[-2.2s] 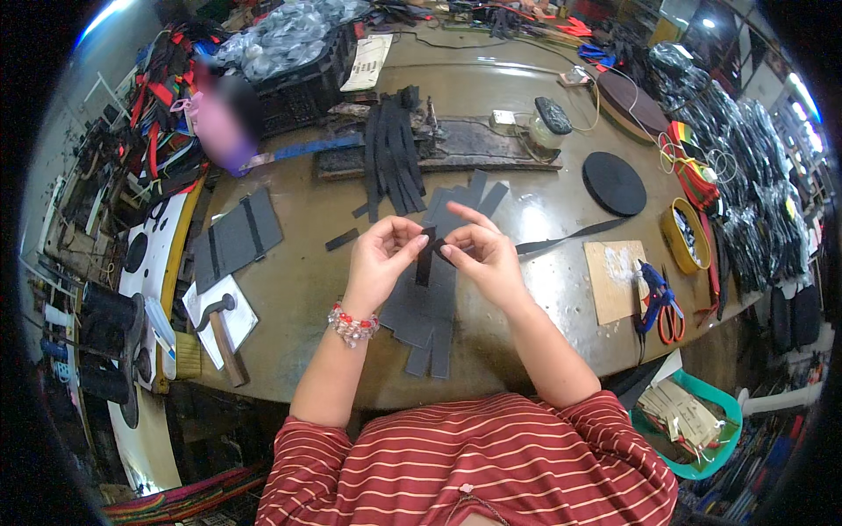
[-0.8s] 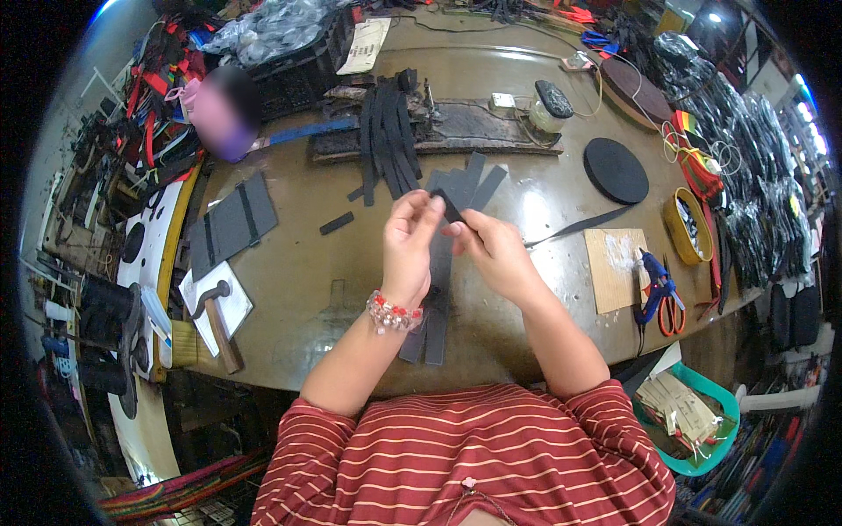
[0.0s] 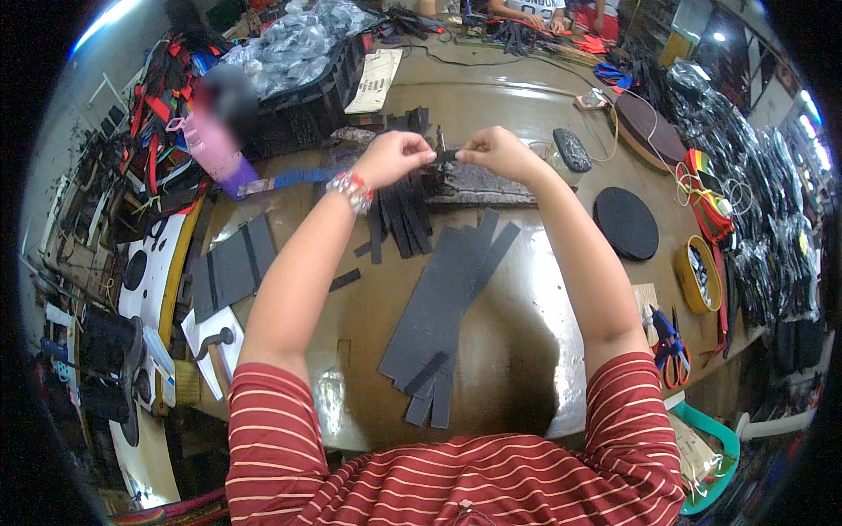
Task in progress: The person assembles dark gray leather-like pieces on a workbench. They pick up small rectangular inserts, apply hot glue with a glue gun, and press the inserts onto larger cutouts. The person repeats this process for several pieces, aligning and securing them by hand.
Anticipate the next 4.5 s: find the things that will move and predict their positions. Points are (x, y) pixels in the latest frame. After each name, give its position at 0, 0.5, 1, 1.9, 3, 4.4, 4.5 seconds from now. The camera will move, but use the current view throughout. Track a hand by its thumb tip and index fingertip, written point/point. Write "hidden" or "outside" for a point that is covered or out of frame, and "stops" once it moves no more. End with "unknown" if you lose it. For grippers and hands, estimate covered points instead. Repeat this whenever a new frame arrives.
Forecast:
short black webbing strip: (441, 156) (441, 147) (436, 149) (459, 313) (494, 317) (446, 149) (446, 149)
left hand: (435, 162)/(427, 164) (434, 150)/(427, 153) (433, 156)/(427, 154) (450, 321)/(448, 315) (493, 319)/(487, 312) (435, 152)/(429, 155) (434, 152)/(428, 155)
right hand: (455, 164)/(465, 164) (454, 143)/(465, 153) (451, 155)/(462, 162) (509, 316)/(512, 308) (504, 323)/(502, 312) (464, 148)/(474, 155) (465, 147)/(475, 155)

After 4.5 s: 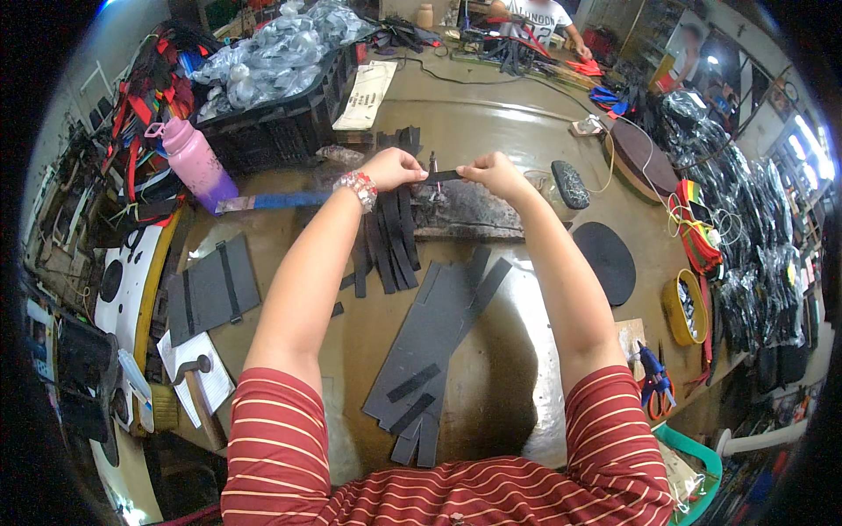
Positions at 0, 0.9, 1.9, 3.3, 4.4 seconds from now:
roll of black webbing: (606, 260) (606, 260) (606, 260) (590, 255) (603, 274)
bunch of short black webbing pieces: (412, 414) (412, 414) (425, 395) (286, 374) (286, 374)
short black webbing strip: (438, 176) (412, 385) hidden hidden hidden
left hand: (425, 177)/(418, 179) (397, 227)/(386, 226) (421, 398)/(415, 373) (505, 351)/(504, 343) (513, 316)/(501, 312)
right hand: (457, 174)/(467, 182) (530, 237)/(543, 214) (516, 360)/(517, 354) (604, 254)/(621, 255) (613, 271)/(624, 270)

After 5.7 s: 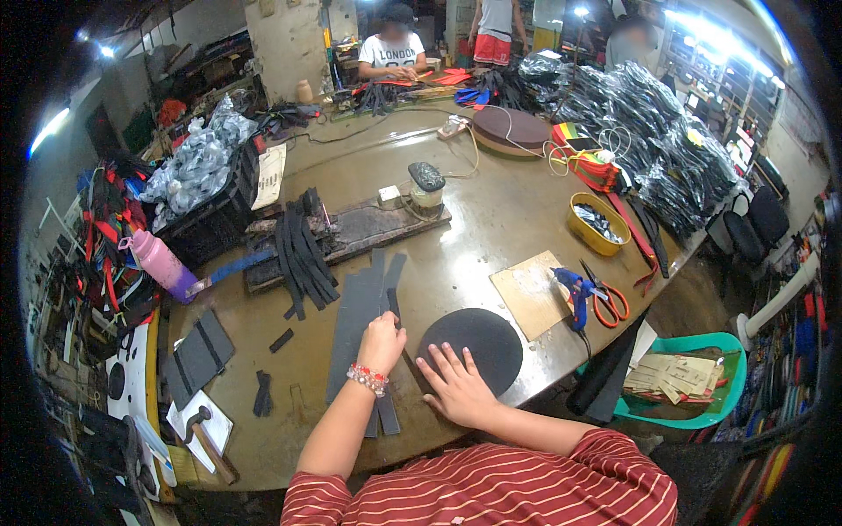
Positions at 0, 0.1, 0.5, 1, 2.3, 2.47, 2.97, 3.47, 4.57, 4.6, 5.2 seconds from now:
roll of black webbing: (471, 350) (474, 349) (476, 347) (476, 348) (471, 356) (469, 345) (430, 311) (430, 313) (423, 319) (422, 320) (419, 330)
left hand: (401, 331)/(394, 323) (397, 335)/(392, 327) (411, 335)/(403, 330) (428, 314)/(418, 312) (463, 312)/(457, 310) (451, 300)/(443, 300) (412, 315)/(407, 301) (414, 321)/(407, 303) (410, 319)/(406, 307) (410, 319)/(405, 307) (412, 326)/(408, 317)
right hand: (423, 400)/(421, 360) (431, 398)/(424, 362) (422, 397)/(421, 358) (420, 408)/(416, 364) (498, 353)/(511, 331) (510, 335)/(528, 312) (426, 169)/(426, 168) (418, 162)/(423, 161) (432, 310)/(424, 301) (432, 311)/(424, 301) (433, 332)/(420, 308)

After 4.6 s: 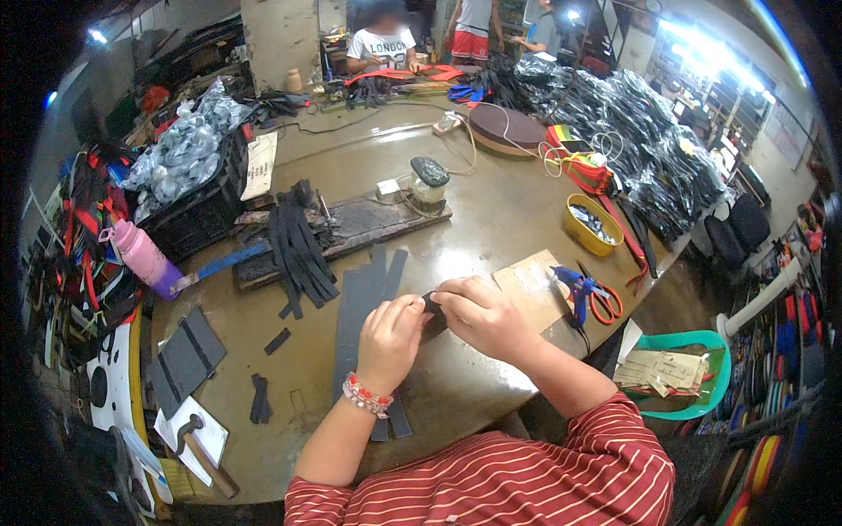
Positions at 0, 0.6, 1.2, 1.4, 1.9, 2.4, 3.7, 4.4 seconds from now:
roll of black webbing: (432, 318) (425, 328) (436, 318) (464, 270) (531, 83) (509, 118) stops
stack of dark gray cutouts: (357, 322) (357, 322) (357, 322) (357, 322) (357, 322) (357, 322) (379, 359) (382, 396)
left hand: (422, 318)/(419, 306) (424, 325)/(422, 315) (420, 321)/(414, 303) (413, 318)/(403, 291) (389, 327)/(386, 310) (428, 366)/(429, 350) (369, 354)/(364, 346) (389, 445)/(390, 434)
right hand: (448, 309)/(441, 300) (449, 330)/(437, 307) (462, 321)/(459, 292) (503, 250)/(508, 235) (560, 80)/(548, 91) (675, 41)/(642, 6) (404, 343)/(407, 334) (389, 198)/(386, 198)

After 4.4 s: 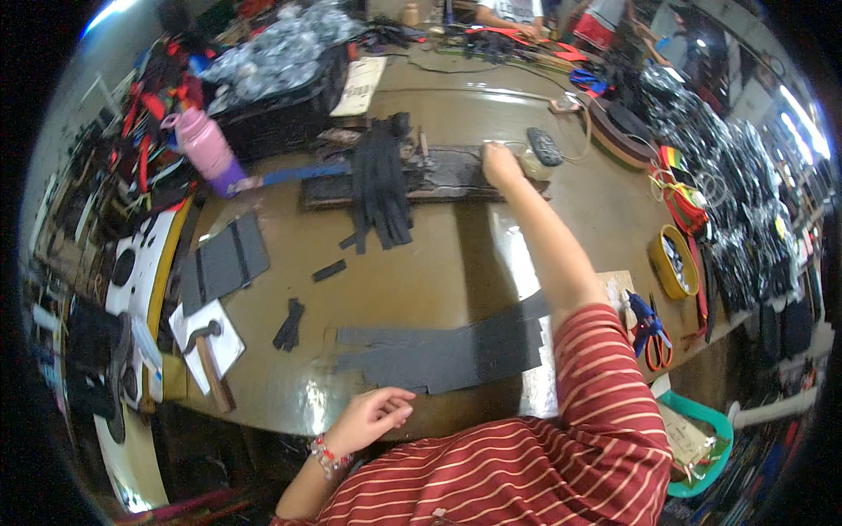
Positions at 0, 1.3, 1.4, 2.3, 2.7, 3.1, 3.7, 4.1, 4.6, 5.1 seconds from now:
yellow oval tub of labels: (675, 262) (473, 339) (464, 348) (465, 356) (465, 356) (465, 356) (569, 272) (676, 255) (682, 258) (682, 258)
small black rectangular label: hidden hidden hidden (453, 323) (473, 323) (471, 329) (392, 342) (423, 354) (463, 344) (477, 364)
left hand: (407, 412)/(411, 400) (387, 353)/(389, 344) (389, 351)/(392, 341) (452, 325)/(448, 321) (468, 329)/(470, 321) (460, 325)/(464, 324) (389, 336)/(393, 335) (423, 359)/(419, 350) (459, 346)/(459, 344) (469, 365)/(473, 359)
right hand: (490, 159)/(487, 157) (512, 393)/(510, 384) (502, 399)/(501, 389) (506, 338)/(508, 323) (481, 325)/(478, 319) (478, 329)/(480, 324) (592, 327)/(592, 324) (672, 272)/(674, 266) (673, 362)/(677, 355) (620, 359)/(636, 367)

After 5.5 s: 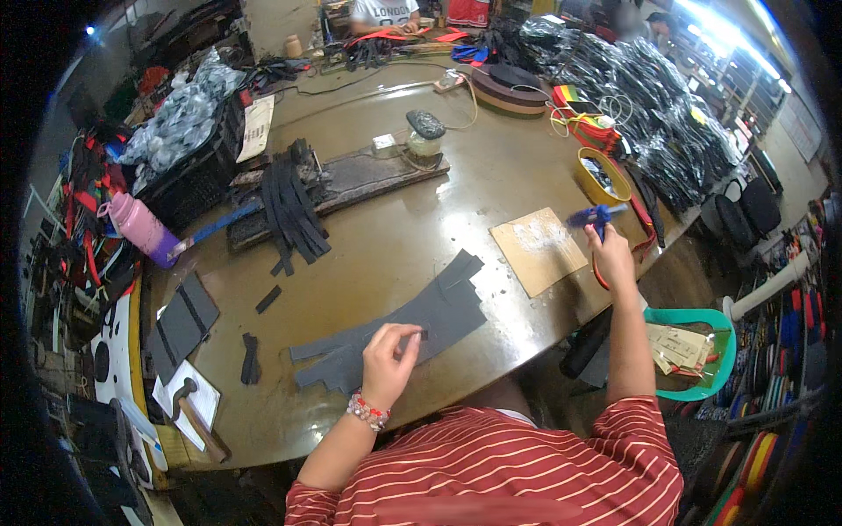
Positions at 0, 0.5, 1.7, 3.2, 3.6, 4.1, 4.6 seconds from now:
small black rectangular label: (422, 334) (396, 299) (411, 311) (388, 312) (361, 333) stops
blue hot glue gun: (596, 217) (484, 326) (545, 268) (578, 262) stops
left hand: (417, 338)/(417, 332) (391, 301)/(390, 296) (403, 313)/(403, 307) (343, 366)/(340, 356) (358, 370)/(351, 357) (358, 369)/(353, 348) (358, 370)/(355, 343)
right hand: (585, 235)/(599, 237) (487, 342)/(496, 320) (536, 282)/(545, 273) (396, 311)/(397, 311) (367, 327)/(374, 327) stops

